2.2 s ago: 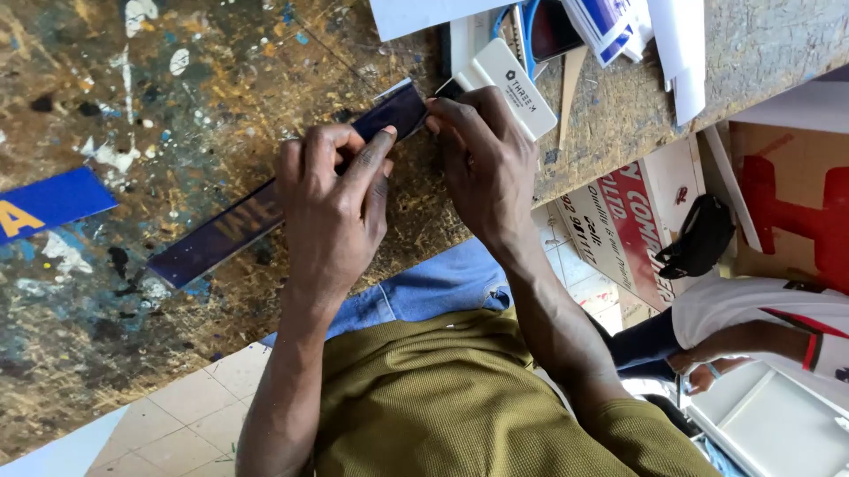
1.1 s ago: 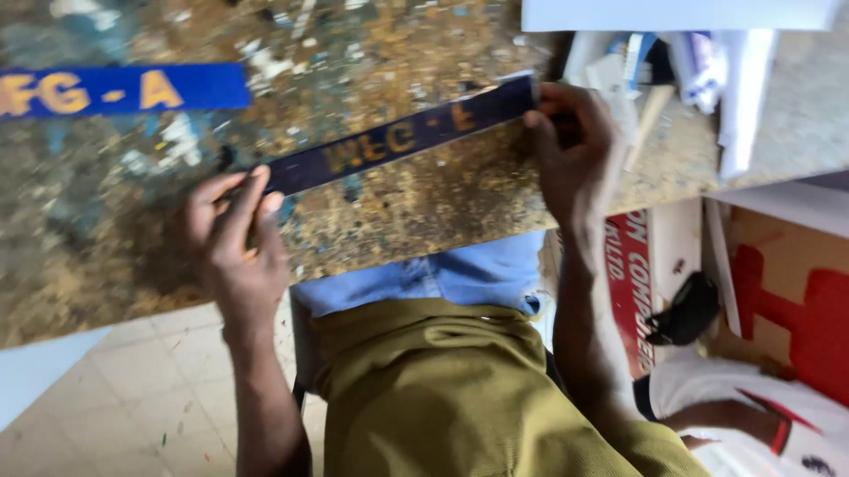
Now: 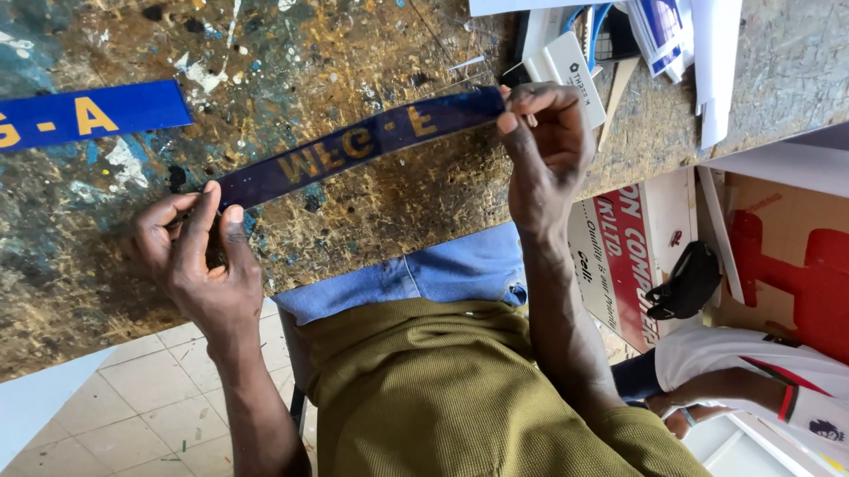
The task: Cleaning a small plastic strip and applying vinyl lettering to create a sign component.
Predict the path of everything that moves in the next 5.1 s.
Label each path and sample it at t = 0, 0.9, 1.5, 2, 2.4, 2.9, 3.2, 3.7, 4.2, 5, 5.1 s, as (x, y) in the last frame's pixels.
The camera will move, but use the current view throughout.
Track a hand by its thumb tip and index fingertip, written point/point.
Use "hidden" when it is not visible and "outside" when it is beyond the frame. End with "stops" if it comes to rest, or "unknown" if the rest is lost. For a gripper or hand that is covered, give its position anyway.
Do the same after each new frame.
left hand: (227, 204)/(216, 186) (231, 209)/(219, 189) (235, 208)/(222, 188) (237, 208)/(222, 188) (241, 206)/(224, 187) stops
right hand: (510, 118)/(526, 112) (508, 114)/(525, 104) (505, 114)/(509, 108) (509, 112)/(517, 105) (507, 108)/(511, 107) (516, 107)/(529, 102) (508, 105)/(523, 92) (507, 104)/(522, 86) (510, 103)/(514, 94) (523, 102)/(522, 100) (520, 108)/(515, 105)

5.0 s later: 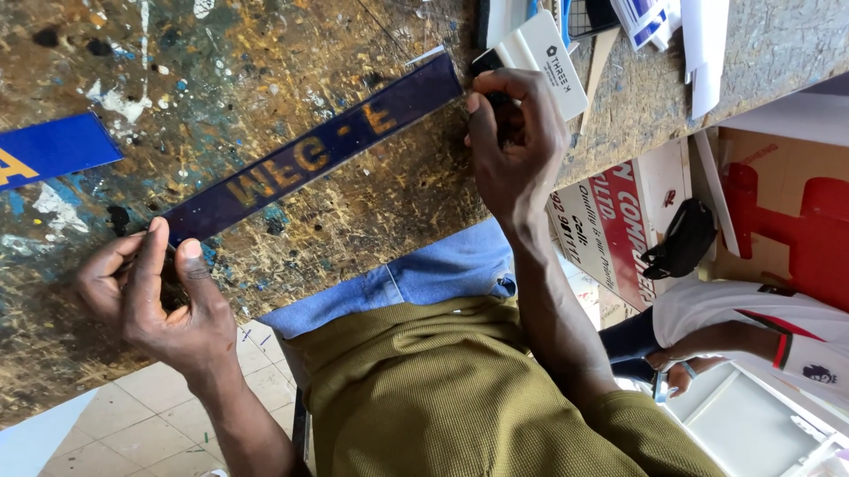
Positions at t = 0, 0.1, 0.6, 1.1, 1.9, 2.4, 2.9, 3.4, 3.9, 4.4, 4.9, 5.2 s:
dark blue vinyl strip with yellow lettering: (310, 155) (313, 154) (312, 151) (313, 150) (312, 149) (310, 151) (295, 154) (281, 157) (288, 158) (294, 154) stops
left hand: (181, 241)/(160, 220) (183, 241)/(162, 219) (183, 241)/(162, 221) (185, 242)/(162, 220) (186, 245)/(163, 222) (180, 240)/(159, 219) (168, 237)/(143, 217) (175, 231)/(129, 216) (175, 229)/(144, 213) (218, 222)/(214, 185) (285, 208)/(272, 167) (343, 184)/(340, 139)
right hand: (482, 92)/(480, 90) (479, 99)/(472, 97) (474, 95)/(461, 80) (469, 99)/(461, 72) (462, 109)/(438, 60) (369, 170)/(348, 104) (311, 208)/(272, 147) (256, 248)/(197, 197) (333, 234)/(299, 171) (338, 218)/(328, 145) (348, 212)/(322, 139) (392, 182)/(385, 101)

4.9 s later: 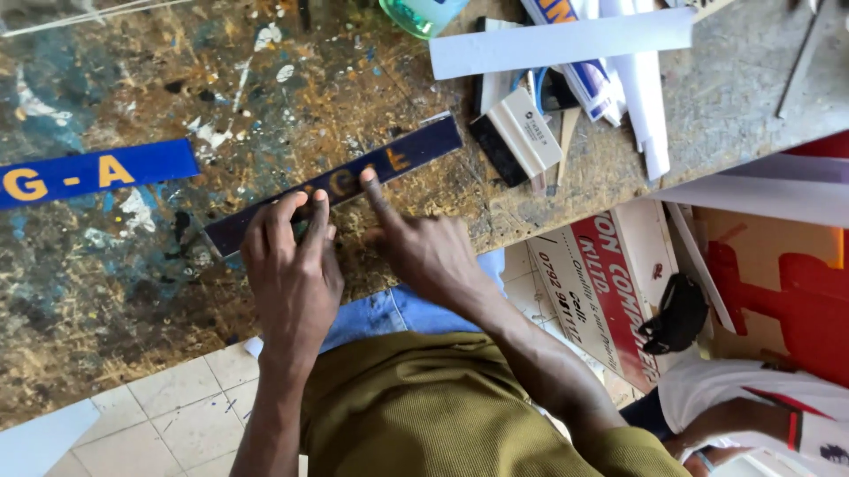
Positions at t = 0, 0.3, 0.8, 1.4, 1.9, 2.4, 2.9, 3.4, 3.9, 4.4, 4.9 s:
left hand: (325, 228)/(320, 193) (372, 212)/(374, 176) (354, 226)/(350, 188) (379, 231)/(365, 197) (372, 231)/(364, 195) (375, 229)/(365, 197) (374, 229)/(364, 197) (373, 230)/(365, 197) (392, 221)/(373, 186) (364, 242)/(310, 193) (297, 275)/(222, 224)
right hand: (373, 236)/(362, 173) (410, 215)/(410, 152) (393, 227)/(393, 164) (378, 246)/(368, 189) (416, 227)/(416, 169) (457, 192)/(468, 145) (436, 200)/(436, 150) (441, 175)/(441, 118) (396, 206)/(379, 154) stops

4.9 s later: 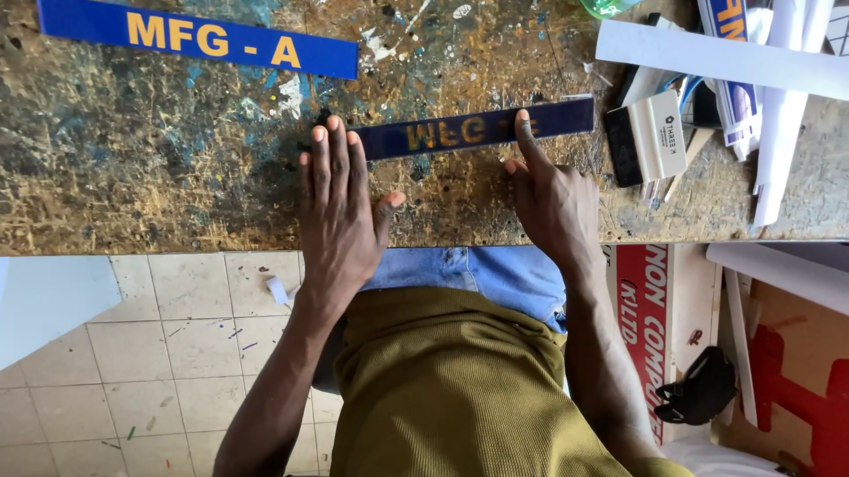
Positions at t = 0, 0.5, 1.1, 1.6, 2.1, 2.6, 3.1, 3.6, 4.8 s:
left hand: (406, 201)/(355, 133) (476, 203)/(444, 133) (407, 202)/(356, 139) (385, 197)/(361, 145) (373, 192)/(359, 147) (398, 198)/(376, 154) (472, 206)/(440, 136) (447, 198)/(408, 126) (458, 201)/(432, 132)
right hand: (509, 162)/(516, 115) (513, 164)/(519, 114) (512, 165)/(516, 116) (509, 164)/(516, 115) (509, 167)/(517, 117) (509, 166)/(521, 116) (506, 166)/(520, 113) (511, 167)/(520, 115) (499, 180)/(496, 128)

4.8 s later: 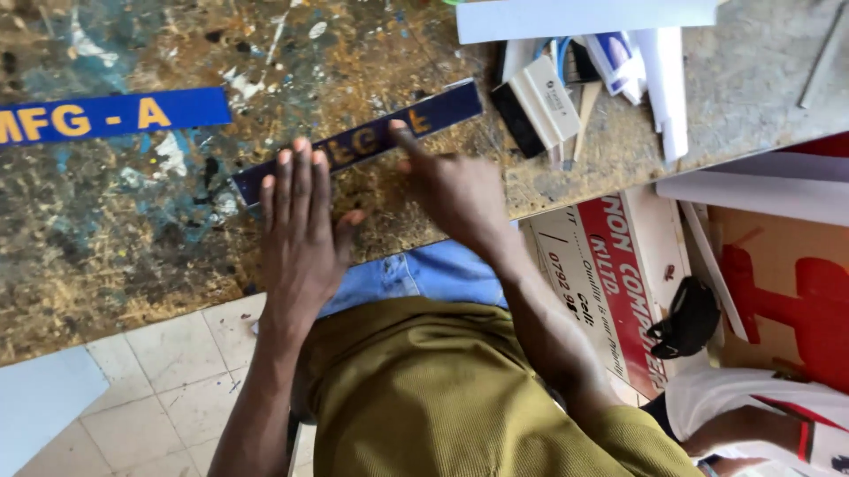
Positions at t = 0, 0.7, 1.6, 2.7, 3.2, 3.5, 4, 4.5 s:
white squeegee with black felt edge: (536, 107) (554, 107) (359, 131) (525, 86) (370, 124) (361, 127) (315, 134) (319, 148)
left hand: (367, 213)/(321, 153) (427, 209)/(394, 146) (341, 217)/(280, 167) (339, 233)/(274, 172) (302, 232)/(244, 182) (292, 235)/(227, 186) (291, 228)/(202, 188) (292, 233)/(209, 188)
right hand: (409, 180)/(388, 132) (531, 110)/(558, 101) (341, 161)/(355, 120) (516, 80)/(541, 40) (358, 139)/(376, 117) (362, 151)/(361, 138) (290, 151)/(308, 107) (292, 158)/(309, 105)

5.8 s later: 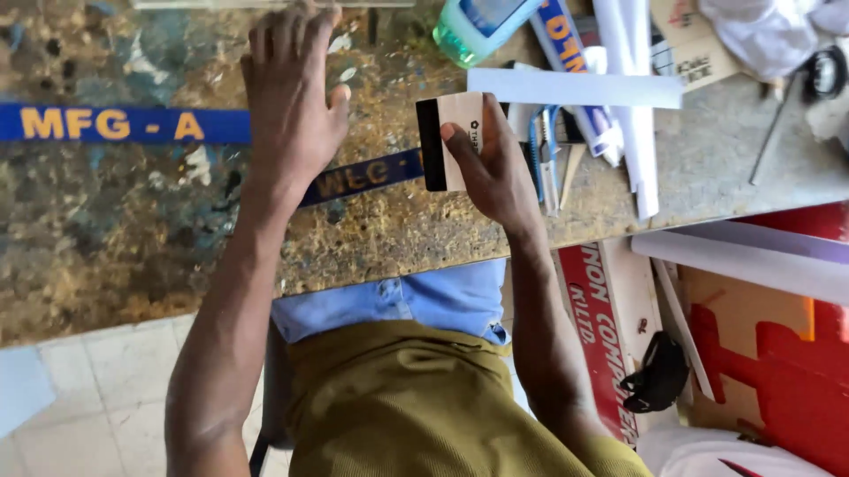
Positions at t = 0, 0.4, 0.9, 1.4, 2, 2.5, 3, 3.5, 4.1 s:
white squeegee with black felt edge: (452, 142) (473, 152) (310, 191) (347, 178) (309, 157) (413, 109) (444, 158) (466, 160) (423, 176)
left hand: (343, 80)/(331, 14) (276, 196)/(269, 202) (258, 202)/(247, 213) (257, 207)/(247, 207) (288, 216)/(308, 231) (389, 97)/(387, 135) (381, 24)/(347, 70) (344, 127)/(395, 94) (340, 128)/(363, 75)
right hand: (447, 123)/(451, 123) (455, 130)/(468, 98) (301, 188)/(323, 171) (329, 172)/(348, 143) (287, 145)/(305, 106) (402, 93)/(415, 69) (441, 144)/(441, 126) (464, 143)/(464, 126) (415, 160)/(415, 139)

